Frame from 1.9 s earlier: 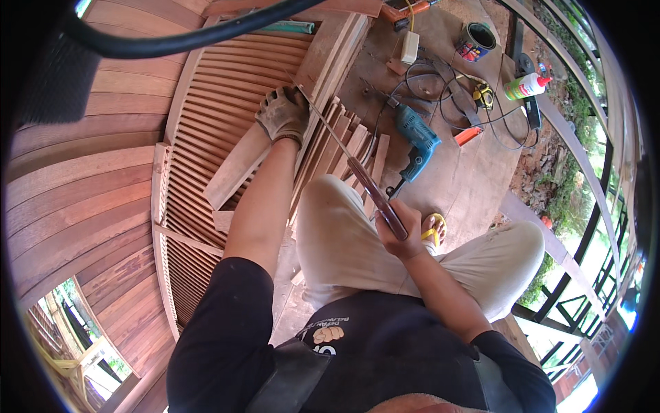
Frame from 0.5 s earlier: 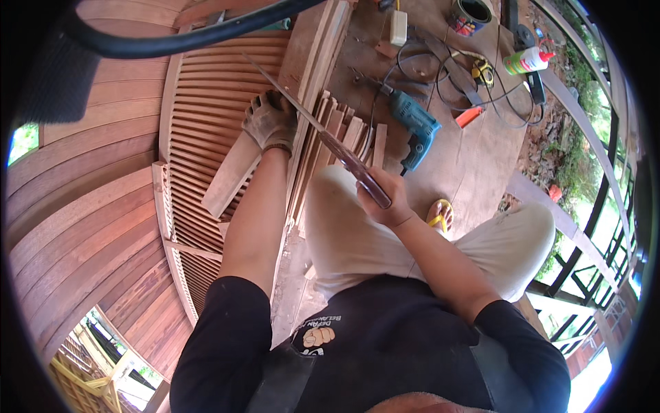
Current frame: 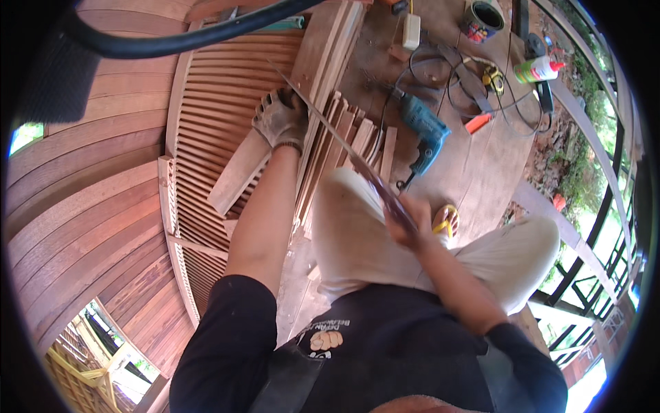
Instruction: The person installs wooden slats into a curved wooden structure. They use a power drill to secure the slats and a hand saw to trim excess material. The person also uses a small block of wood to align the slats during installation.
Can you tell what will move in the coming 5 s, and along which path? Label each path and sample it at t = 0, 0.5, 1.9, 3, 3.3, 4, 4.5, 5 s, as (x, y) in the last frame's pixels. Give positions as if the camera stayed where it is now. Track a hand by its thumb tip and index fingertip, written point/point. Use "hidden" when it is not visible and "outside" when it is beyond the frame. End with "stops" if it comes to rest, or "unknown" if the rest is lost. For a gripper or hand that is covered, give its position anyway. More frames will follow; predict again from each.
hand saw with brown handle: (336, 137) (339, 123) (244, 69) stops
wide wooden plank: (253, 153) (252, 153) (256, 142) (235, 158) (210, 178) (224, 184) (216, 182) (215, 183)
left hand: (297, 95)/(283, 95) (297, 93)/(284, 94) (331, 122)/(299, 92) (293, 112)/(245, 86) (131, 164)/(139, 174) (247, 245)/(235, 249) stops
right hand: (382, 205)/(383, 201) (382, 180)/(384, 177) (334, 79)/(315, 81) (392, 141)/(378, 122) (236, 177)/(203, 142) (232, 186)/(228, 162) (223, 184)/(218, 161) (212, 181)/(216, 164)

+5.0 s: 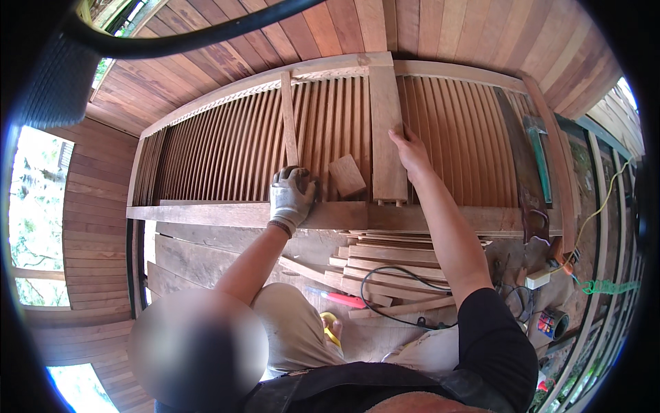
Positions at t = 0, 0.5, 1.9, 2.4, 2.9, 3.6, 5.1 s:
small wooden block: (348, 176) (348, 176) (375, 183) (400, 198) (404, 216) (416, 213) (390, 217)
left hand: (310, 183)/(303, 173) (310, 181)/(303, 171) (378, 220)/(371, 157) (378, 192)/(381, 182) (381, 156)/(366, 165) (406, 167)/(358, 138) (399, 145)/(371, 132)
right hand: (389, 129)/(397, 125) (386, 131)/(402, 123) (372, 208)/(379, 175) (401, 219)/(408, 180) (415, 231)/(407, 198) (423, 234)/(428, 207) (399, 235)/(403, 206)

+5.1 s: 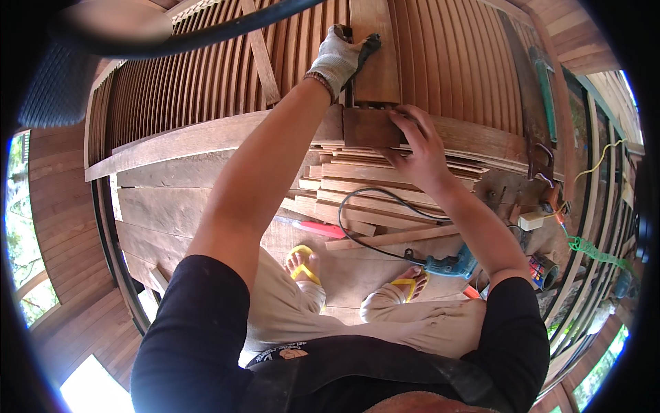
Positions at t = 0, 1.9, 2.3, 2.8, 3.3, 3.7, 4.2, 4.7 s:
wide wooden plank: (373, 43) (370, 47) (372, 43) (371, 43) (375, 50) (375, 50) (372, 39) (371, 24)
left hand: (384, 45)/(347, 32) (366, 43)/(347, 39) (366, 36)/(350, 33) (365, 35)/(349, 34) (369, 45)/(352, 41) (369, 42)/(354, 39) (359, 40)/(345, 43) (351, 152)/(340, 98)
right hand: (384, 150)/(390, 113) (381, 162)/(392, 131) (383, 160)/(395, 127) (390, 156)/(393, 131) (383, 159)/(391, 128) (385, 152)/(389, 126) (378, 145)/(383, 119) (378, 143)/(393, 114)

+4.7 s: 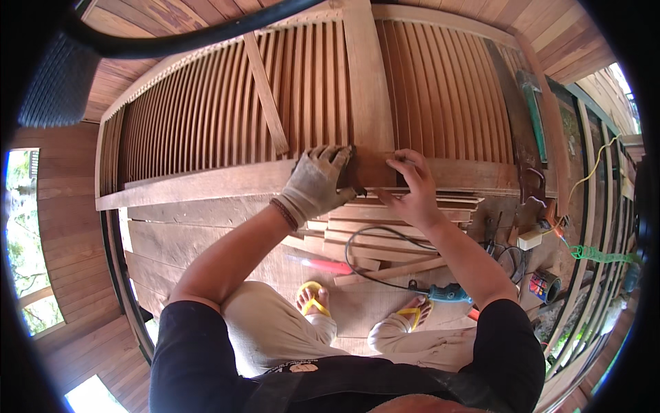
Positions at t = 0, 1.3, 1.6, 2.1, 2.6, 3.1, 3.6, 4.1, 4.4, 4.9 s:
wide wooden plank: (367, 74) (365, 75) (360, 84) (359, 75) (366, 71) (369, 79) (365, 81) (370, 96) stops
left hand: (355, 196)/(343, 145) (353, 198)/(343, 151) (344, 197)/(337, 150) (343, 200)/(337, 153) (361, 196)/(348, 150) (360, 191)/(352, 147) (359, 197)/(347, 152) (353, 183)/(342, 145) (314, 152)/(312, 137) (305, 157)/(308, 138)
right hand: (378, 187)/(391, 160) (352, 87)/(380, 62) (394, 87)/(405, 79) (351, 111)/(388, 84) (351, 114)/(388, 72) (390, 109)/(407, 91) (381, 124)/(396, 104) (410, 113)/(419, 103) (484, 184)/(486, 184) (395, 205)/(400, 169)

